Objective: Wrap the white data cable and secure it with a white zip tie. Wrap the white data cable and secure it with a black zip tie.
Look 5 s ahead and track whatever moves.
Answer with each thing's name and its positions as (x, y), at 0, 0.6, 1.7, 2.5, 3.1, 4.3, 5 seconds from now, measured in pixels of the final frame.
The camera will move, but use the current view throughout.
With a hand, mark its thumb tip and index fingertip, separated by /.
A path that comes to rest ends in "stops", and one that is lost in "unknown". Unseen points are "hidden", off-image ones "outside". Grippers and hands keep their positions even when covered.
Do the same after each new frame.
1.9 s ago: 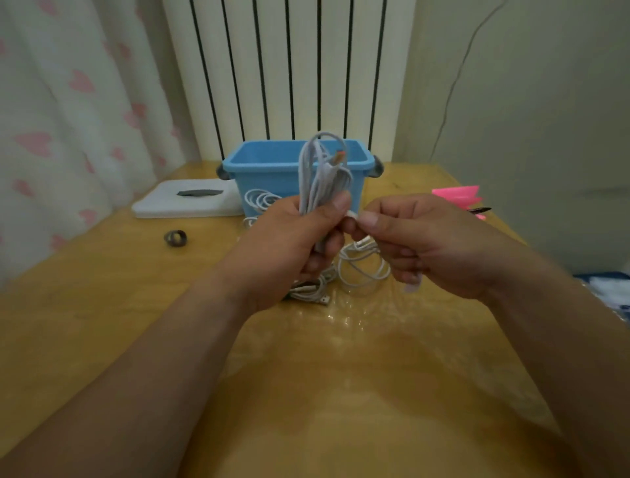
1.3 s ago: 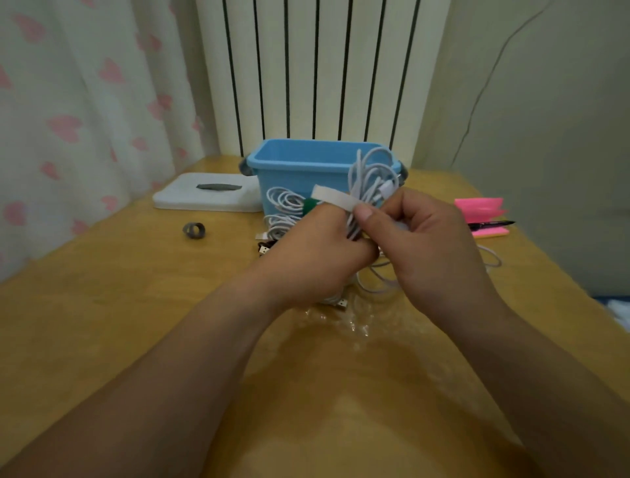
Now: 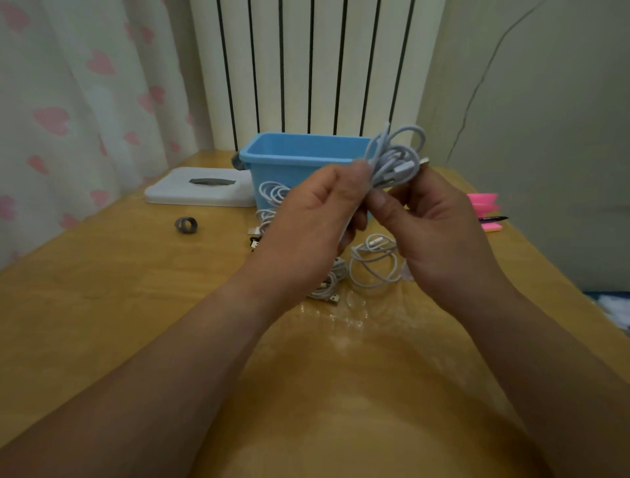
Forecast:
white data cable: (379, 177) (362, 201) (368, 190) (375, 185) (396, 189) (254, 236) (290, 239)
white strap tie: (370, 184) (354, 196) (361, 180) (365, 178) (379, 186) hidden hidden
left hand: (357, 171)/(375, 202) (347, 160)/(353, 232) (361, 191)/(373, 228) (351, 182)/(369, 216) (371, 189)/(367, 216) (219, 157)/(238, 176) (333, 197)/(330, 217)
right hand: (366, 189)/(364, 169) (365, 208)/(349, 194) (375, 183)/(368, 214) (377, 185)/(371, 211) (389, 180)/(383, 207) (290, 234)/(294, 230) (485, 189)/(479, 201)

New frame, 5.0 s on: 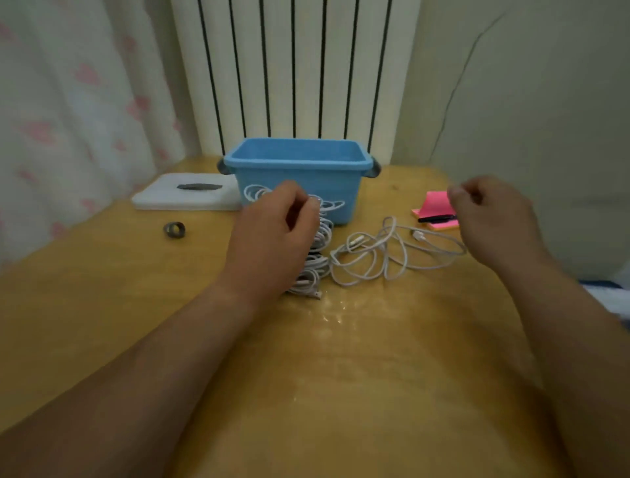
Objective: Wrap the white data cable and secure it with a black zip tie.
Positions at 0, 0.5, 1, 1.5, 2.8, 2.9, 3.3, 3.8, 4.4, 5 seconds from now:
white data cable: (389, 251) (420, 248) (426, 231) (443, 239) (438, 240) (421, 243) (410, 269) (405, 266) (407, 248) (408, 263)
left hand: (314, 198)/(312, 216) (413, 257)/(419, 234) (380, 239)/(393, 234) (366, 207)/(380, 213) (278, 169)/(294, 165) (302, 178)/(319, 181) (356, 189)/(372, 199) (371, 183)/(364, 180) (343, 181)/(354, 215) (381, 199)/(392, 192)
right hand: (457, 187)/(454, 198) (449, 254)/(444, 261) (493, 154)/(490, 154) (496, 150)/(484, 143) (469, 181)/(498, 182) (455, 184)/(475, 170) (445, 152)/(432, 161) (419, 172)/(408, 189) (608, 135)/(560, 150) (444, 150)/(424, 185)

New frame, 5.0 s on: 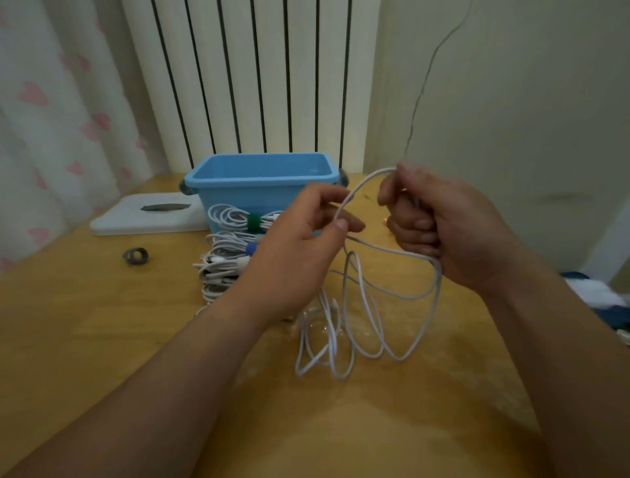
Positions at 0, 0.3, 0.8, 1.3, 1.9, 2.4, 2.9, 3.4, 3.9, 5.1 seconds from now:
white data cable: (359, 291) (353, 295) (330, 287) (349, 284) (335, 280) (329, 266) (330, 259) (310, 262) (313, 263) (329, 253)
left hand: (342, 215)/(353, 208) (264, 173)/(280, 177) (251, 161)/(275, 176) (351, 215)/(344, 236) (300, 181)/(317, 213) (316, 184)/(325, 214) (328, 197)/(341, 173) (318, 182)/(341, 204) (307, 190)/(315, 205) (351, 223)/(346, 254)
right hand: (399, 163)/(383, 199) (358, 227)/(347, 232) (319, 259)/(333, 263) (358, 210)/(359, 214) (357, 214)/(357, 223) (371, 191)/(367, 186) (374, 181)/(361, 173) (323, 224)/(307, 212) (336, 201)/(340, 208) (364, 194)/(366, 200)

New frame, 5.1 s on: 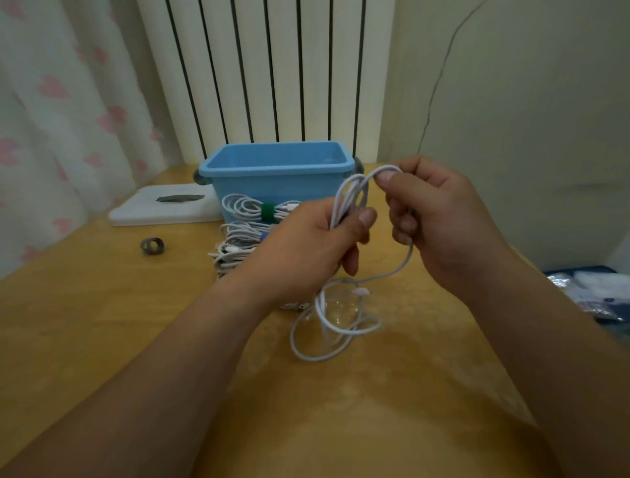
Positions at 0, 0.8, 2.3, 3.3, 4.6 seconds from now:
white data cable: (345, 241) (304, 218) (324, 214) (324, 205) (343, 218)
left hand: (368, 210)/(363, 243) (275, 148)/(312, 174) (355, 203)/(362, 220) (373, 191)/(361, 219) (376, 226)/(379, 224)
right hand: (382, 180)/(384, 187) (321, 234)/(328, 241) (373, 194)/(372, 223) (333, 227)/(333, 248) (380, 213)/(380, 245)

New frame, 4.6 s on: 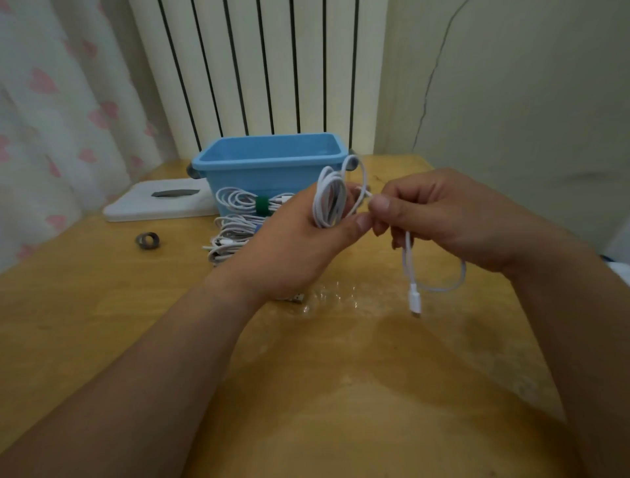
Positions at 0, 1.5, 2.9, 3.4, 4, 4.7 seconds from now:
white data cable: (335, 209) (320, 207) (348, 238) (365, 217) (244, 196) (30, 230)
dark gray strap tie: (148, 240) (148, 240) (148, 240) (148, 240) (148, 240) (104, 231)
left hand: (368, 217)/(371, 214) (353, 193)/(345, 196) (388, 241)/(379, 251) (380, 230)/(377, 256) (259, 234)/(279, 254) (57, 221)/(72, 244)
right hand: (371, 203)/(372, 234) (330, 272)/(338, 288) (381, 149)/(344, 174) (360, 177)/(355, 172) (230, 105)/(227, 163) (102, 235)/(111, 237)

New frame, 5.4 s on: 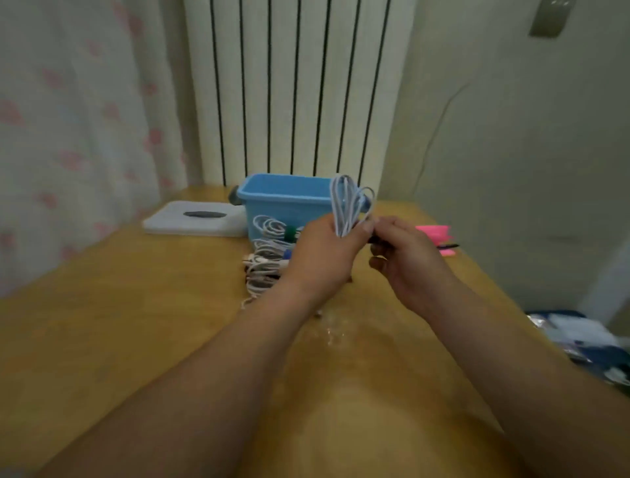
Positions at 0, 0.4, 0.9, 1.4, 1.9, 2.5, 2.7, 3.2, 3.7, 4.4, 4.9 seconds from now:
white data cable: (346, 215) (361, 220) (346, 222) (328, 218) (336, 214) (330, 217) (367, 217) (381, 233) (376, 227) (372, 225) (378, 230)
dark gray strap tie: (374, 238) (395, 233) (368, 249) (361, 271) (364, 266) (397, 231) (360, 241) (366, 242) (371, 243) (369, 232) (375, 237)
left hand: (374, 217)/(374, 226) (383, 230)/(383, 244) (367, 245)/(364, 245) (350, 224)/(354, 240) (355, 221)/(355, 237) (350, 220)/(354, 234) (373, 256)/(371, 263) (388, 267)/(391, 264) (360, 230)/(374, 257) (354, 215)/(379, 217) (370, 212)/(397, 228)
right hand: (368, 223)/(366, 225) (399, 231)/(395, 233) (376, 263)/(375, 251) (370, 288)/(354, 280) (358, 273)/(355, 270) (402, 240)/(385, 244) (370, 249)/(349, 255) (375, 241)/(370, 258) (378, 239)/(368, 258) (376, 238)/(360, 233) (385, 243)/(368, 231)

